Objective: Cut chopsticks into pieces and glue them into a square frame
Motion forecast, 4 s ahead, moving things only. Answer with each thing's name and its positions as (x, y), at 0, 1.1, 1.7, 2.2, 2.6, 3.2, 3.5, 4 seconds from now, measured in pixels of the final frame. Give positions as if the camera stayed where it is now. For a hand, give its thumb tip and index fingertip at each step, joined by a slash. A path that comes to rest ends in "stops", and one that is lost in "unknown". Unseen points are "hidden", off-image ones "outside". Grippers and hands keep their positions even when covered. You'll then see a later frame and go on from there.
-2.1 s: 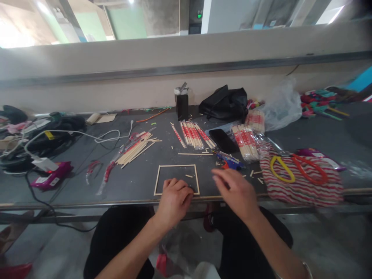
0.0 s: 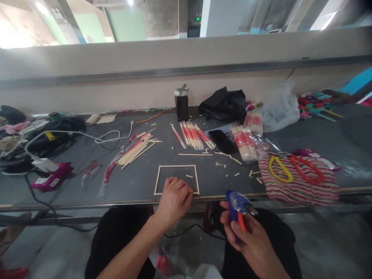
right hand: (233, 221)/(227, 204) (230, 217)/(223, 209) (230, 211)/(225, 220) (227, 209)/(226, 219) (226, 209)/(225, 218) (226, 209)/(227, 220) stops

